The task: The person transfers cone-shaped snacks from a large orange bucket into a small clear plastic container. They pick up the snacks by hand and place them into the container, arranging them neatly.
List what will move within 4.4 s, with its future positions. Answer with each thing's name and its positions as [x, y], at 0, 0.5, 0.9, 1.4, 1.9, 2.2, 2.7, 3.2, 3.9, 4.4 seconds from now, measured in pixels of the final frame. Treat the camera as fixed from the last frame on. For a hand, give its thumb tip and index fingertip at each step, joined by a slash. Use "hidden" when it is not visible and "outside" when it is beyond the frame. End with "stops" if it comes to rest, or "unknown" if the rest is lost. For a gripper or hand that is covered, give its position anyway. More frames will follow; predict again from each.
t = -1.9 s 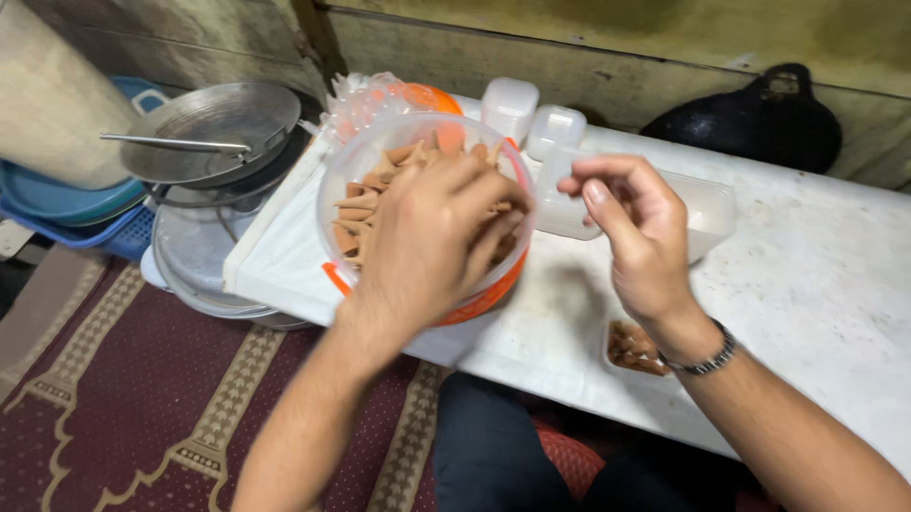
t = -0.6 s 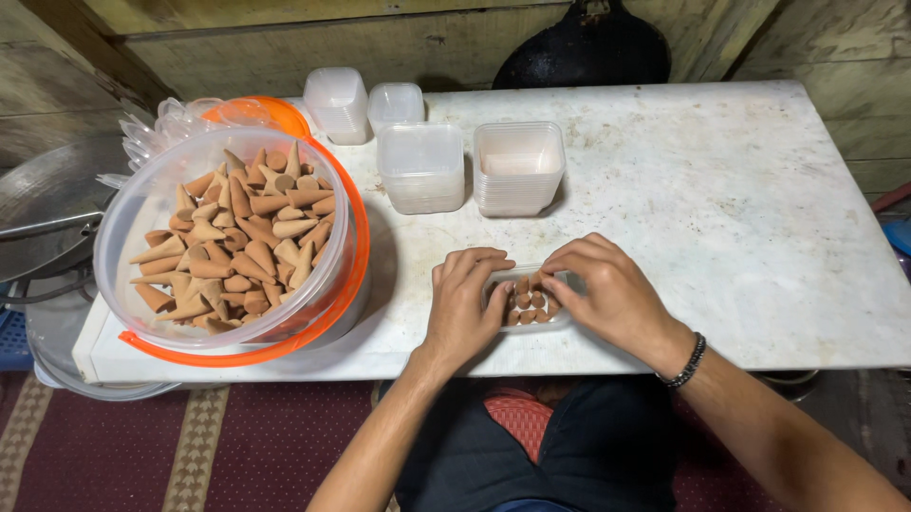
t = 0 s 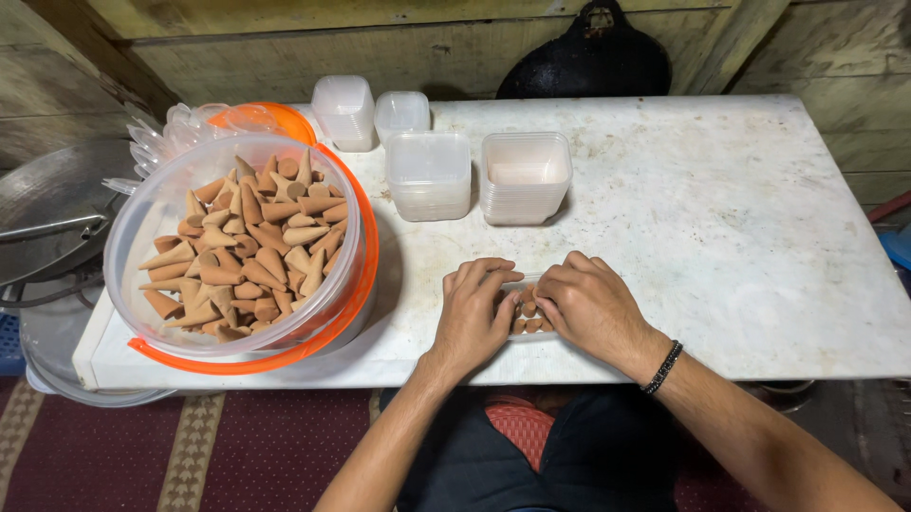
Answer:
left hand: [514, 296]/[520, 281] [515, 294]/[521, 282] [517, 295]/[523, 281] [517, 293]/[523, 278] [378, 306]/[380, 279] [204, 269]/[213, 245] [221, 243]/[224, 226] [273, 226]/[264, 211] [293, 259]/[289, 248] [531, 337]/[538, 273]
right hand: [541, 302]/[543, 300] [545, 300]/[548, 294] [547, 298]/[550, 293] [562, 291]/[561, 288] [461, 218]/[447, 198] [304, 179]/[285, 168] [304, 172]/[252, 148] [306, 172]/[256, 147] [370, 230]/[354, 205] [544, 338]/[538, 330]

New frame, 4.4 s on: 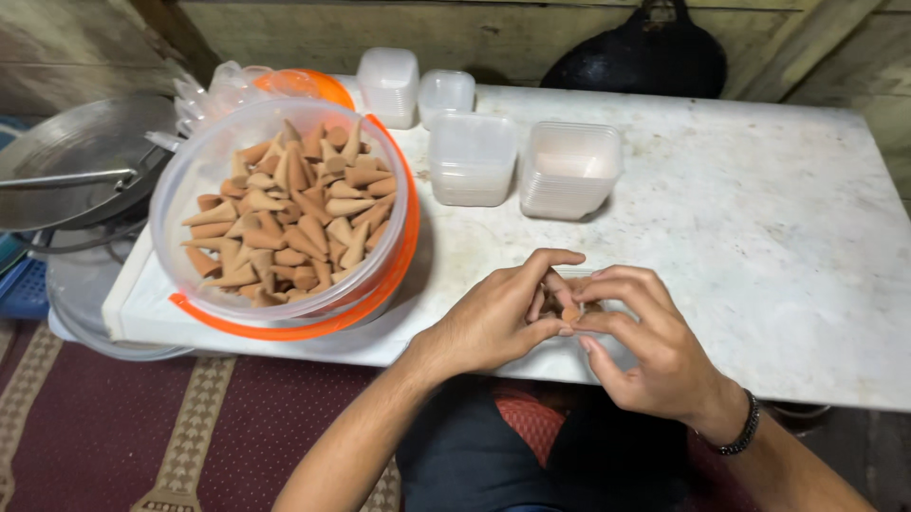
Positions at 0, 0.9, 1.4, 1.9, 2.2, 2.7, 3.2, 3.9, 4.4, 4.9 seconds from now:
left hand: [567, 331]/[581, 266] [552, 288]/[563, 265] [548, 293]/[558, 280] [550, 294]/[558, 281] [554, 298]/[561, 282] [574, 304]/[578, 284] [573, 307]/[577, 287] [550, 297]/[553, 275] [310, 244]/[311, 223] [201, 208]/[204, 184]
right hand: [581, 333]/[576, 324] [593, 310]/[593, 308] [580, 317]/[583, 315] [583, 319]/[587, 315] [593, 318]/[594, 312] [585, 317]/[585, 311] [593, 319]/[591, 312] [578, 290]/[575, 282] [376, 173]/[351, 161] [311, 131]/[264, 106]

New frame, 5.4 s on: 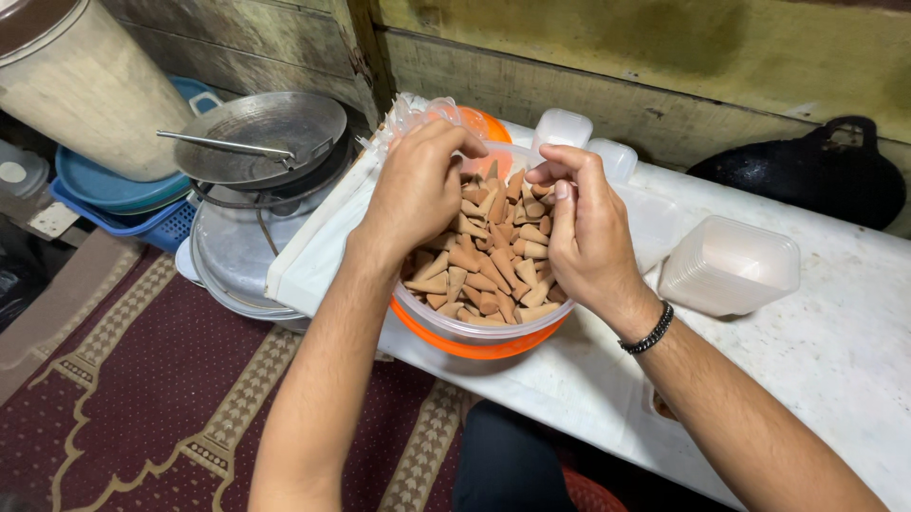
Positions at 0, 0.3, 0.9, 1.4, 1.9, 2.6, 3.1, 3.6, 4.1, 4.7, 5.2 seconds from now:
left hand: [461, 162]/[481, 158] [467, 198]/[496, 192] [471, 169]/[478, 149] [444, 148]/[471, 142] [396, 242]/[395, 234] [395, 248]/[384, 225] [483, 185]/[485, 180] [510, 165]/[521, 160] [513, 179]/[512, 169] [628, 223]/[610, 230] [775, 410]/[781, 399]
right hand: [571, 181]/[545, 149] [565, 182]/[543, 150] [562, 183]/[543, 150] [560, 186]/[543, 151] [554, 188]/[537, 154] [555, 189]/[538, 156] [588, 181]/[580, 136] [583, 183]/[576, 139] [581, 185]/[577, 140] [657, 262]/[657, 226] [792, 431]/[797, 395]

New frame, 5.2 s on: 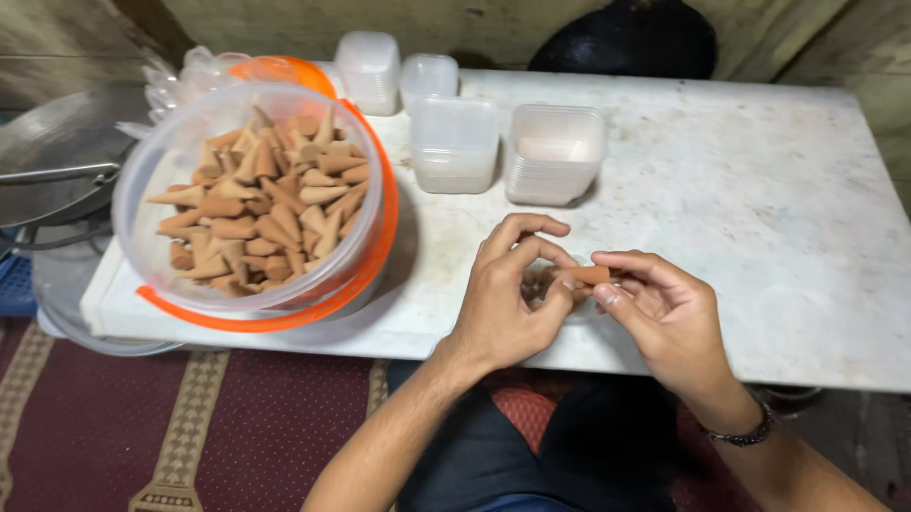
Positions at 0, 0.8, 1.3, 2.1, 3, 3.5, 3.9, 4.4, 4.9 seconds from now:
brown cone snack: [587, 274] [579, 296] [574, 298] [578, 295] [581, 301] [583, 302] hidden hidden hidden
left hand: [568, 280]/[570, 269] [556, 324]/[556, 289] [557, 326]/[554, 295] [554, 332]/[556, 293] [562, 336]/[565, 304] [568, 339]/[572, 306] [566, 328]/[567, 302] [564, 329]/[568, 302] [569, 333]/[573, 311]
right hand: [599, 294]/[599, 259] [587, 313]/[581, 306] [571, 319]/[571, 315] [600, 310]/[592, 304] [608, 321]/[590, 318] stops

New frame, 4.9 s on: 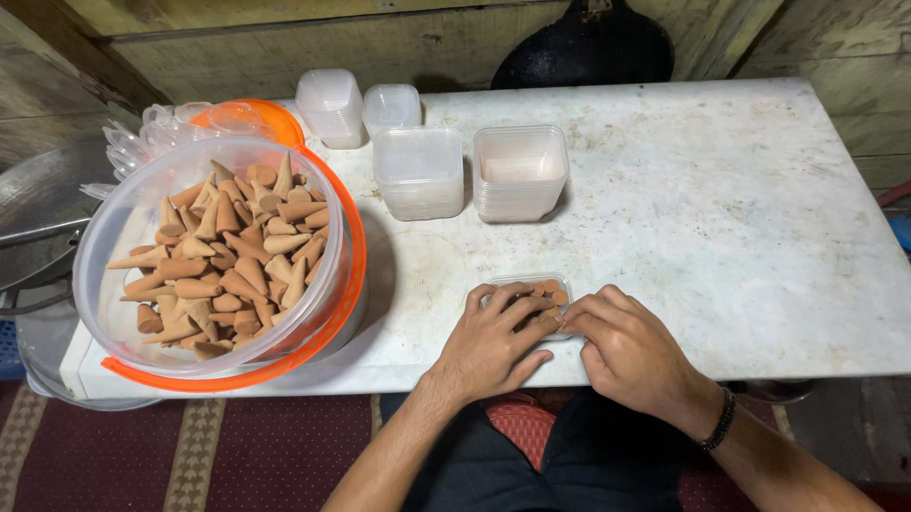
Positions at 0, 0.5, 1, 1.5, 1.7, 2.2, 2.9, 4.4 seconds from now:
left hand: [552, 351]/[554, 328] [551, 352]/[553, 327] [545, 355]/[559, 321] [519, 375]/[519, 330] [395, 368]/[381, 334] [174, 280]/[166, 255] [171, 245]/[171, 237] [427, 296]/[439, 271]
right hand: [592, 335]/[568, 336] [594, 332]/[566, 335] [576, 313]/[536, 303] [407, 284]/[365, 285] [347, 247]/[306, 254] [271, 193]/[254, 199] [245, 241]/[271, 229] [467, 302]/[455, 309]

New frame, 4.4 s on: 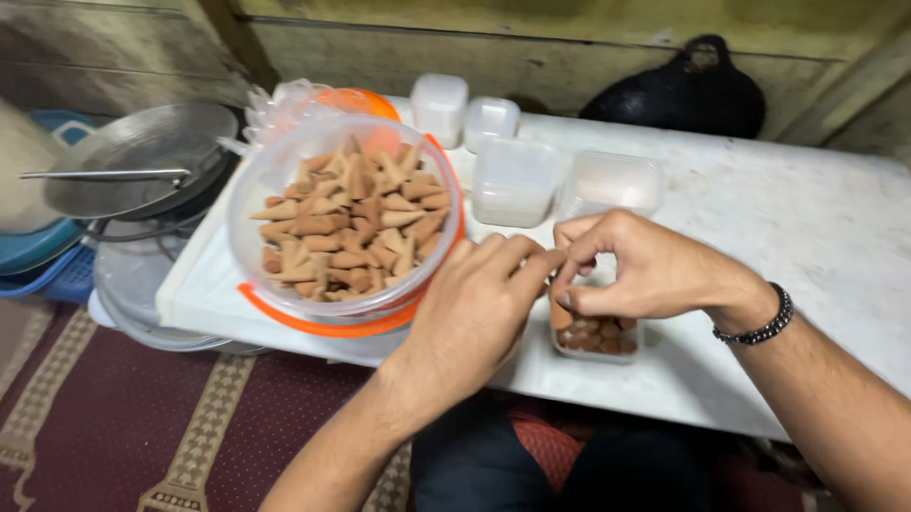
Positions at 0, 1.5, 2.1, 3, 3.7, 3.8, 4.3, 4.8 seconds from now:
brown cone snack: [561, 311] [635, 326] [631, 327] [625, 336] [629, 337] [629, 337] [629, 337] hidden
left hand: [541, 288]/[559, 267] [633, 388]/[634, 350] [625, 389]/[625, 350] [622, 388]/[628, 347] [622, 391]/[637, 348] [621, 385]/[627, 344] [611, 362]/[611, 298] [611, 365]/[604, 325]
right hand: [569, 303]/[556, 308] [648, 341]/[643, 336] [627, 339]/[626, 335] [623, 338]/[624, 343] [638, 330]/[631, 334] [657, 324]/[649, 325] [654, 349]/[639, 351] [642, 349]/[620, 346]

